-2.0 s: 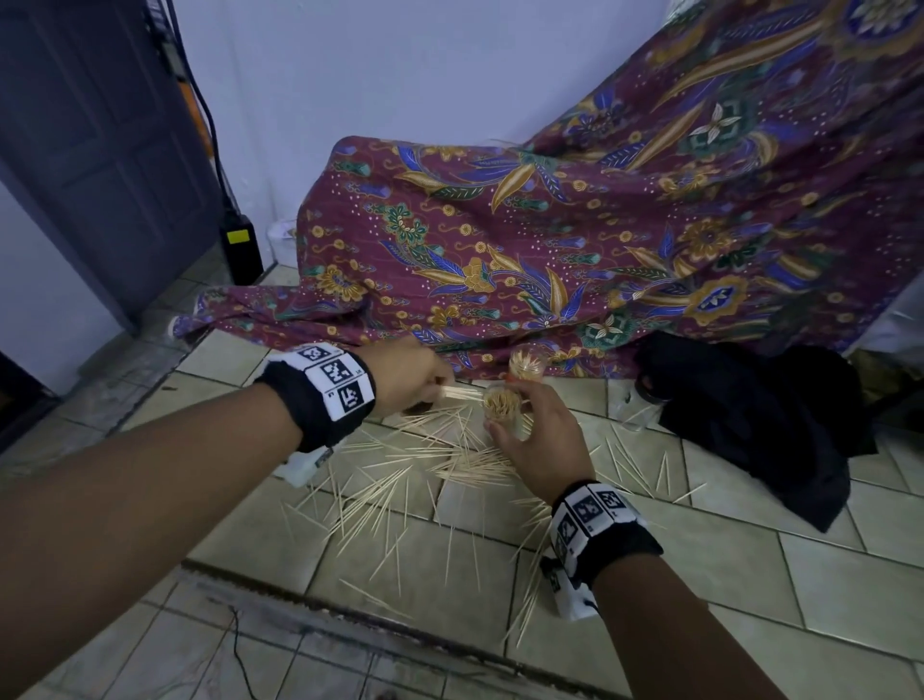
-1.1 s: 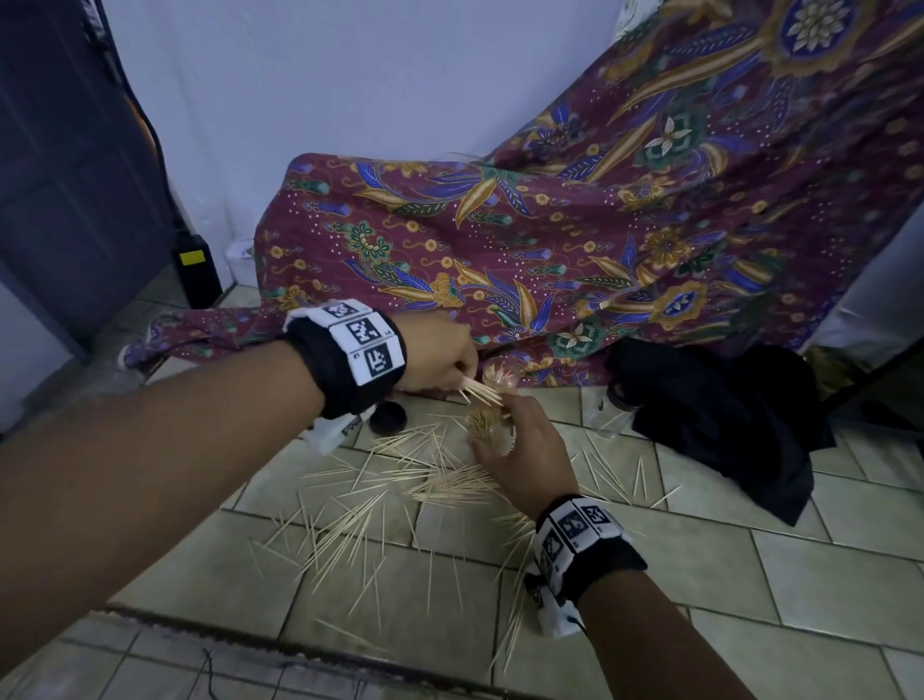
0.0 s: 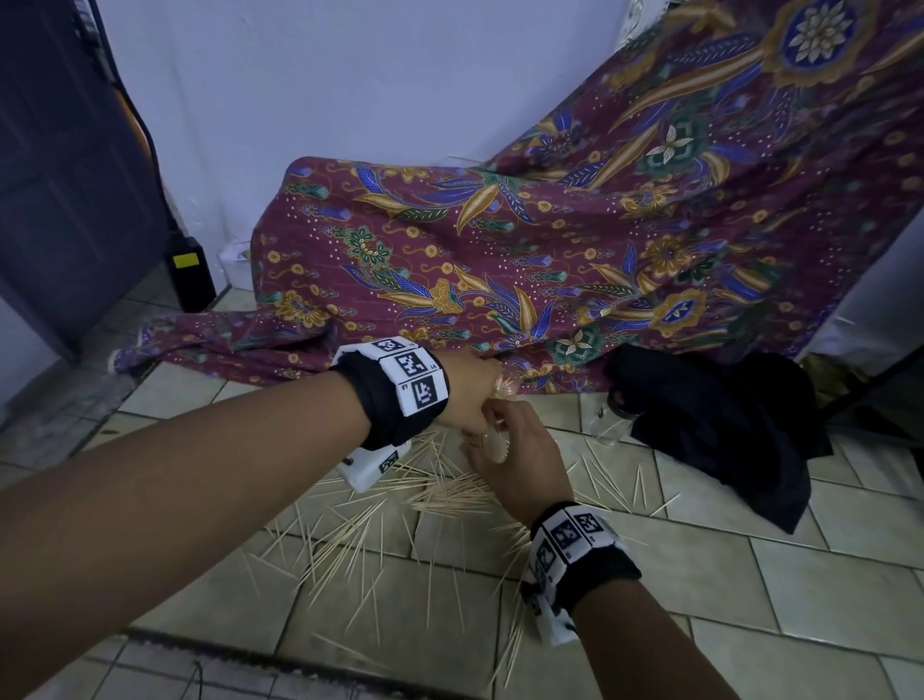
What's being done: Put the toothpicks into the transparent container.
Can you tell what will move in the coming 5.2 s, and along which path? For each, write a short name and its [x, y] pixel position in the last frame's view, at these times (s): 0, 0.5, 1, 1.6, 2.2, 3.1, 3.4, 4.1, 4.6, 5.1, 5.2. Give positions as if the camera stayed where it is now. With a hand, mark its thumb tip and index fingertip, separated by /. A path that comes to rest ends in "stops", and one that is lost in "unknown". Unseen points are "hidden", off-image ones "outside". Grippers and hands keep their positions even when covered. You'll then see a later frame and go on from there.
clear toothpick container: [492, 442] [497, 422] [508, 396] [491, 392] [486, 398] [509, 390] [510, 387] [515, 401] [520, 395] stops
bunch of wooden toothpicks: [477, 413] [486, 406] [507, 386] [489, 382] [486, 388] [507, 385] [507, 380] [511, 397] [519, 391] stops
left hand: [483, 419]/[477, 396] [496, 380]/[495, 380] [494, 380]/[510, 372] [475, 307]/[490, 281] [496, 332]/[514, 332] [483, 392]/[522, 351] [482, 391]/[522, 346] [495, 399]/[529, 371] [486, 420]/[516, 382] [487, 410]/[519, 378] [487, 398]/[514, 361]
right hand: [466, 448]/[483, 408] [472, 426]/[493, 392] [483, 403]/[504, 372] [473, 405]/[498, 373] [465, 413]/[489, 382] [486, 400]/[512, 368] [488, 400]/[513, 368] [492, 404]/[515, 373] [500, 408]/[521, 374] stops

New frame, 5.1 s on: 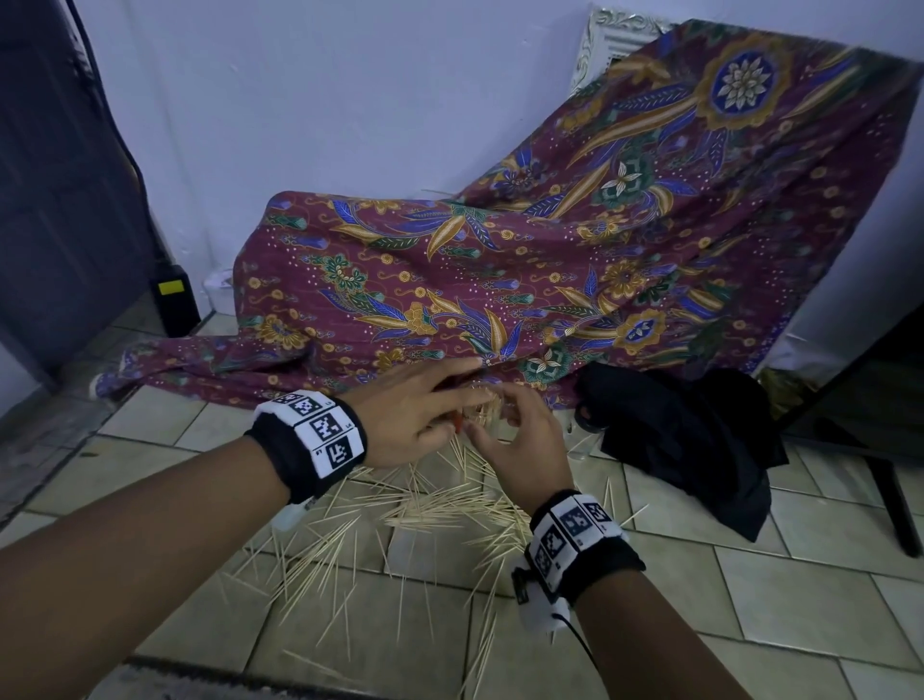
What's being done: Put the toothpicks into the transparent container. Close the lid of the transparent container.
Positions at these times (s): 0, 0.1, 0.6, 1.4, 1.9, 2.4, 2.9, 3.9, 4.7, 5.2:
clear toothpick container: [487, 411] [484, 406] [491, 407] [498, 412] [467, 415] [453, 428] [478, 407] [555, 402] [528, 417] [526, 416]
round dark brown lid: hidden hidden hidden hidden [366, 438] [366, 434] [453, 368] [547, 384] [541, 397] hidden
bunch of wooden toothpicks: [485, 407] [480, 402] [488, 403] [493, 410] [465, 407] [455, 421] [477, 402] hidden hidden hidden
left hand: [452, 424]/[485, 394] [452, 412]/[479, 378] [468, 414]/[500, 381] [470, 421]/[505, 385] [376, 450]/[389, 401] [366, 446]/[380, 422] [461, 391]/[443, 369] [556, 408]/[565, 375] [534, 420]/[543, 391] [594, 432]/[620, 406]
right hand: [466, 422]/[488, 388] [468, 420]/[491, 385] [473, 416]/[496, 384] [479, 421]/[500, 390] [450, 426]/[470, 393] [433, 440]/[455, 407] [457, 419]/[481, 388] [538, 415]/[553, 383] [615, 425]/[618, 423] [625, 432]/[629, 432]

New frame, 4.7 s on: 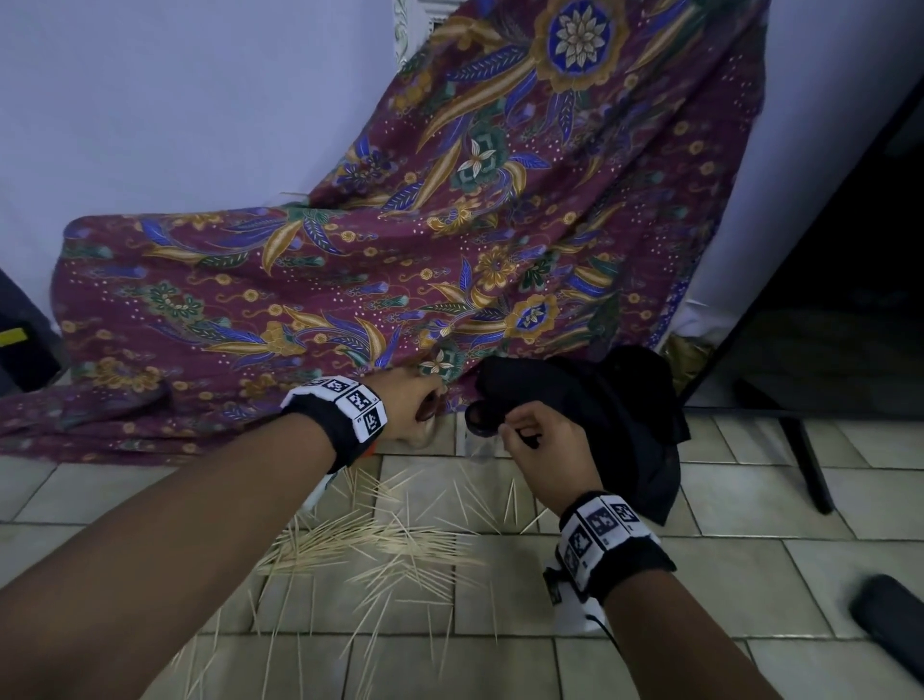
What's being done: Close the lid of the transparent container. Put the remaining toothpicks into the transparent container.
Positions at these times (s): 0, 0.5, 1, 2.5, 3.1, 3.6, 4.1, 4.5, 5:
second clear toothpick container: [481, 440] [481, 445] [499, 431] [278, 463] [299, 456] [354, 473] [386, 477] [388, 466] [390, 454]
second round dark brown lid: [484, 417] [487, 423] [477, 401] [198, 440] [185, 488] stops
second bunch of wooden toothpicks: hidden hidden hidden hidden hidden [291, 544] [337, 542] [314, 545] [326, 543]
left hand: [420, 432]/[432, 398] [484, 436]/[513, 403] [480, 435]/[494, 397] [206, 445]/[208, 441] [175, 503]/[160, 495] [277, 575]/[301, 510] [312, 561]/[325, 536] [286, 558]/[320, 512] [301, 583]/[313, 533]
right hand: [502, 426]/[508, 423] [516, 432]/[522, 431] [466, 440]/[485, 402] [228, 490]/[257, 450] [260, 480]/[282, 436] [311, 495]/[331, 449] [354, 495]/[366, 457] [353, 488]/[370, 449] [358, 477]/[379, 431]

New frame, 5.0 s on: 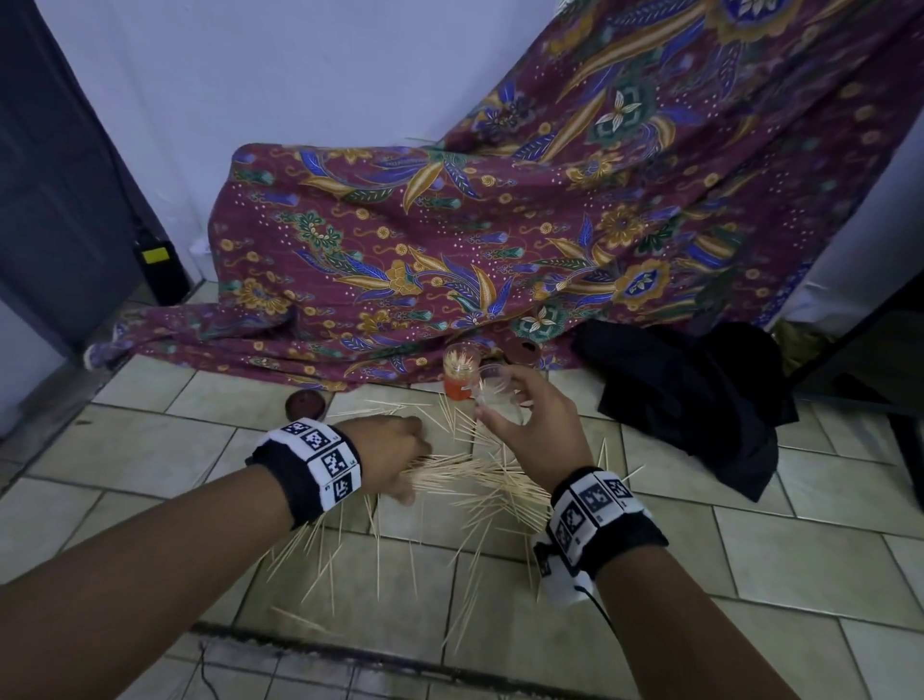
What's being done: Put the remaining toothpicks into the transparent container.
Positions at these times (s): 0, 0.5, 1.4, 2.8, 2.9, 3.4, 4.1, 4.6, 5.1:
second clear toothpick container: [500, 395] [499, 396] [505, 400] [508, 409] [512, 410] [586, 430] [603, 443] [589, 445] [562, 450]
second bunch of wooden toothpicks: [430, 469] [440, 461] [457, 369] [496, 394] [504, 401] [577, 425] [593, 437] [576, 437] [554, 441]
third bunch of wooden toothpicks: hidden hidden hidden hidden hidden [522, 489] [535, 506] [513, 513] [495, 498]
left hand: [411, 499]/[417, 459] [414, 451]/[430, 445] [438, 363]/[422, 368] [486, 368]/[497, 376] [491, 362]/[501, 366] [521, 531]/[504, 449] [527, 534]/[566, 471] [487, 553]/[526, 503] [465, 597]/[487, 550]
right hand: [477, 409]/[496, 371] [478, 411]/[495, 377] [484, 404]/[503, 377] [485, 415]/[501, 381] [491, 418]/[509, 384] [562, 436]/[586, 405] [578, 451]/[604, 421] [564, 449]/[590, 418] [540, 458]/[566, 425]

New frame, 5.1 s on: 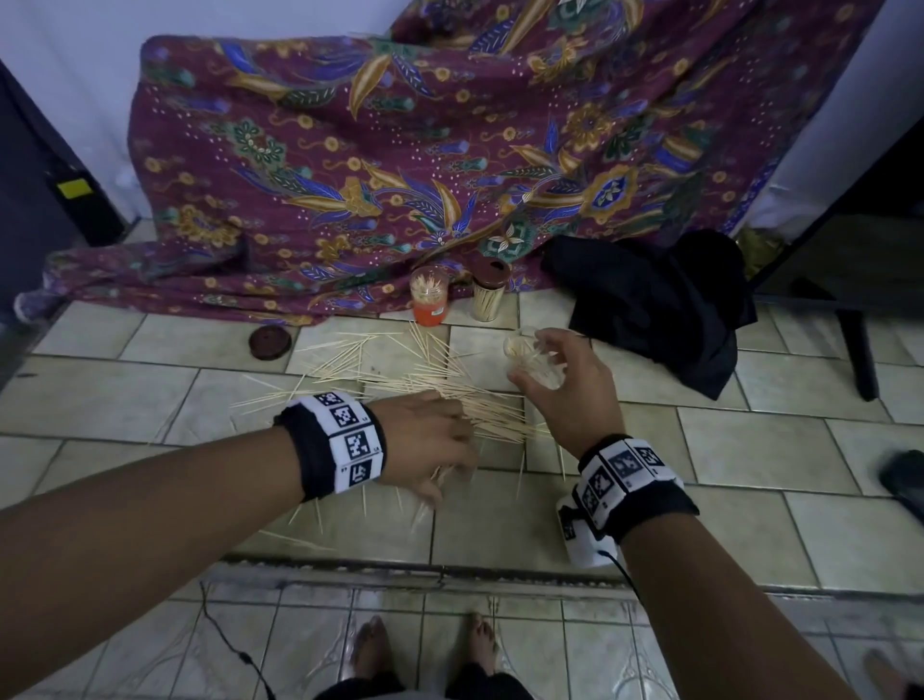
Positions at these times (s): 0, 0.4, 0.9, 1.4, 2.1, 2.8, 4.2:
second clear toothpick container: [534, 362] [527, 363] [526, 369] [544, 375] [554, 364] [552, 355] [513, 319]
third bunch of wooden toothpicks: [471, 414] [447, 408] [464, 408] [474, 403] [488, 405] [481, 369] [493, 299]
left hand: [447, 505]/[465, 462] [421, 476]/[403, 434] [438, 424]/[437, 414] [453, 410]/[462, 386] [460, 392]/[466, 389] [467, 368]/[454, 370] [477, 285]/[459, 284]
right hand: [513, 372]/[536, 338] [503, 374]/[527, 341] [503, 379]/[527, 346] [520, 383]/[546, 353] [531, 374]/[557, 345] [532, 366]/[557, 335] [488, 330]/[505, 295]

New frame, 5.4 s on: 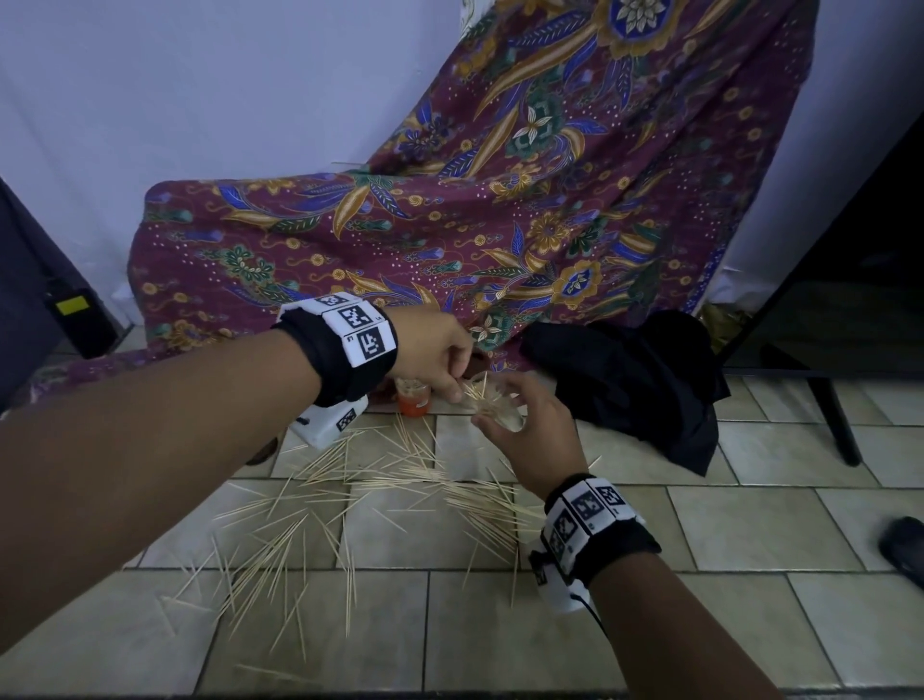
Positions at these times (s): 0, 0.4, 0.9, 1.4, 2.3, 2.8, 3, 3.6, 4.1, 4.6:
second clear toothpick container: [501, 408] [504, 405] [508, 402] [535, 402] [575, 439] [565, 434] [566, 431] [558, 422] [528, 411] [507, 398]
third bunch of wooden toothpicks: [481, 393] [491, 391] [498, 390] [526, 395] [562, 432] [552, 426] [553, 424] [545, 415] [518, 410] [499, 394]
fourth bunch of wooden toothpicks: [481, 505] [481, 505] [481, 505] [481, 505] [504, 517] [504, 513] [504, 508] [492, 467] [500, 387] [497, 377]
left hand: [464, 397]/[457, 375] [490, 373]/[497, 360] [493, 363]/[497, 365] [478, 383]/[481, 377] [486, 523]/[487, 503] [478, 493]/[486, 496] [471, 490]/[485, 488] [476, 464]/[481, 457] [489, 380]/[484, 385] [491, 376]/[485, 375]
right hand: [475, 418]/[492, 382] [478, 415]/[496, 380] [480, 409]/[497, 378] [513, 414]/[533, 385] [549, 451]/[573, 419] [541, 444]/[564, 413] [541, 445]/[565, 412] [537, 433]/[559, 401] [506, 425]/[524, 393] [484, 410]/[502, 378]

